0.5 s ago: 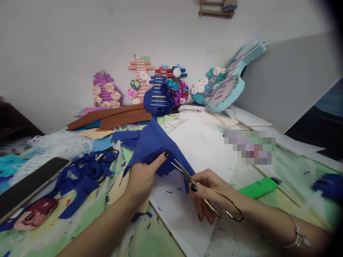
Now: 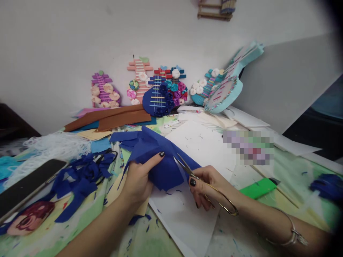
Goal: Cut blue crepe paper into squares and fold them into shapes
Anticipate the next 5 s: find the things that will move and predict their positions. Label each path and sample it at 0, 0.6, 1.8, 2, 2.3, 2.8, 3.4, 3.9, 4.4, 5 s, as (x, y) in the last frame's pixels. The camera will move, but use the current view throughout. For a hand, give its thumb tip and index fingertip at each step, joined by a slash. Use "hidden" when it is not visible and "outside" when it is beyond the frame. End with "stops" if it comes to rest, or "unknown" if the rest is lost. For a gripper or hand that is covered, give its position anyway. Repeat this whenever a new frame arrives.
blue crepe paper sheet: (160, 157) (169, 158) (168, 162) (168, 162) (168, 162) (167, 162) (167, 160) (166, 159) (163, 159) (165, 160)
left hand: (164, 152)/(157, 141) (172, 157)/(170, 153) (176, 160)/(174, 153) (177, 159)/(174, 152) (177, 159)/(175, 153) (177, 160)/(175, 153) (175, 158)/(173, 153) (174, 157)/(172, 153) (173, 160)/(169, 148) (173, 161)/(169, 149)
right hand: (187, 182)/(193, 194) (188, 179)/(189, 189) (185, 176)/(191, 187) (184, 176)/(191, 186) (184, 176)/(191, 186) (182, 178)/(191, 187) (191, 172)/(189, 187) (190, 171)/(187, 185) (189, 172)/(187, 185) (187, 175)/(187, 186)

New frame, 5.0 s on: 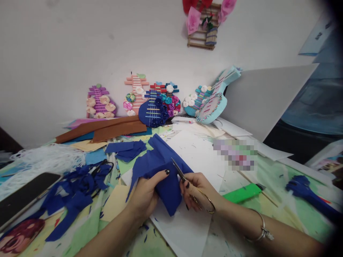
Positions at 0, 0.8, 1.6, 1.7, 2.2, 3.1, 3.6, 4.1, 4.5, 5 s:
gold-handled scissors: (188, 183) (188, 184) (187, 182) (186, 183) (183, 183) (185, 163) (191, 162) (188, 167) (189, 166) (189, 164)
blue crepe paper sheet: (162, 168) (162, 169) (162, 170) (162, 169) (162, 172) (166, 176) (168, 177) (169, 177) (168, 180) (167, 177)
left hand: (169, 169)/(165, 158) (171, 169)/(168, 160) (170, 168)/(165, 162) (170, 168)/(165, 164) (166, 162)/(159, 152) (166, 164)/(161, 149) (171, 170)/(166, 155) (170, 166)/(166, 156) (170, 168)/(166, 164) (171, 170)/(166, 164)
right hand: (182, 181)/(182, 192) (179, 183)/(182, 192) (179, 183)/(181, 192) (180, 182)/(181, 191) (178, 183)/(180, 192) (171, 167)/(178, 168) (178, 173)/(185, 165) (179, 175)/(184, 168) (180, 173)/(184, 167) (181, 171)/(185, 166)

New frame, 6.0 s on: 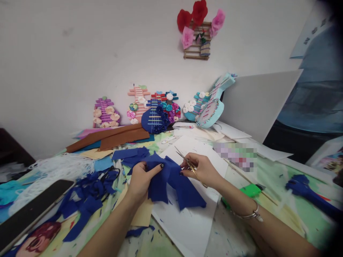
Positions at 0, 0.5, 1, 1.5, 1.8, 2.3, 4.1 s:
gold-handled scissors: (189, 164) (186, 177) (187, 177) (189, 174) (191, 172) (192, 171) hidden
blue crepe paper sheet: (168, 178) (161, 180) (160, 179) (166, 192) (168, 199) (167, 199) (163, 184)
left hand: (165, 163)/(160, 161) (161, 162)/(152, 161) (155, 161)/(145, 163) (163, 168)/(162, 162) (164, 175)/(167, 166) (160, 182)/(169, 172) (149, 118)/(148, 119)
right hand: (182, 172)/(185, 167) (179, 182)/(183, 188) (179, 182)/(183, 189) (184, 178)/(184, 182) (185, 175)/(185, 181) (186, 173)/(185, 179) unknown

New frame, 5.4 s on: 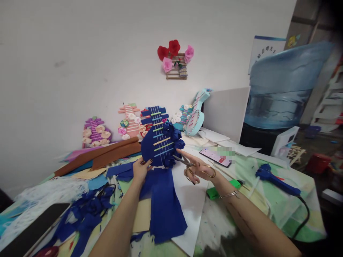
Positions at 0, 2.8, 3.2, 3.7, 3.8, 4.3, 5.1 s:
gold-handled scissors: (191, 165) (187, 165) (186, 165) (176, 166) (175, 165) (190, 159) (179, 167)
blue crepe paper sheet: (163, 203) (163, 203) (162, 204) (171, 204) (170, 203) (166, 194) (163, 214)
right hand: (196, 165)/(179, 152) (180, 164)/(181, 163) (179, 165)/(183, 167) (173, 171)/(174, 170) (171, 170)/(174, 169) (178, 159)/(178, 154) (176, 163)/(167, 169)

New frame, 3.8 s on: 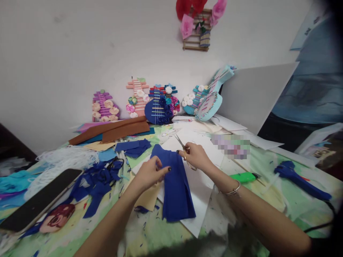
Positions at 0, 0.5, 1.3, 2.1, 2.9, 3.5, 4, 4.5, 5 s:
gold-handled scissors: (185, 150) (205, 146) (193, 153) (187, 174) (189, 170) stops
blue crepe paper sheet: (174, 182) (171, 174) (167, 190) (161, 173) (165, 182) stops
left hand: (170, 169)/(162, 167) (166, 162)/(164, 150) (177, 185)/(181, 172) (165, 162)/(164, 148) (170, 166)/(168, 152) stops
right hand: (180, 154)/(184, 154) (191, 144)/(191, 139) (190, 149)/(178, 153) (186, 186)/(187, 187) (188, 179)/(182, 180) (186, 178)/(184, 182) (185, 177)/(184, 180) stops

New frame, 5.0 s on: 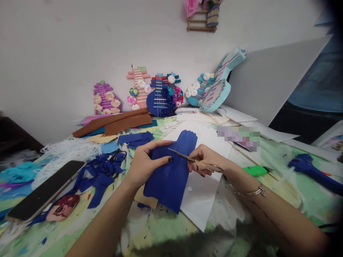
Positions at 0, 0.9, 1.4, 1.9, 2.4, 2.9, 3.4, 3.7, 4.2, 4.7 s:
left hand: (173, 157)/(171, 142) (174, 158)/(172, 143) (174, 158)/(172, 144) (173, 158)/(172, 144) (174, 158)/(172, 143) (173, 157)/(171, 143) (164, 147)/(166, 142) (167, 152)/(166, 140) (173, 158)/(172, 145) (175, 160)/(175, 147)

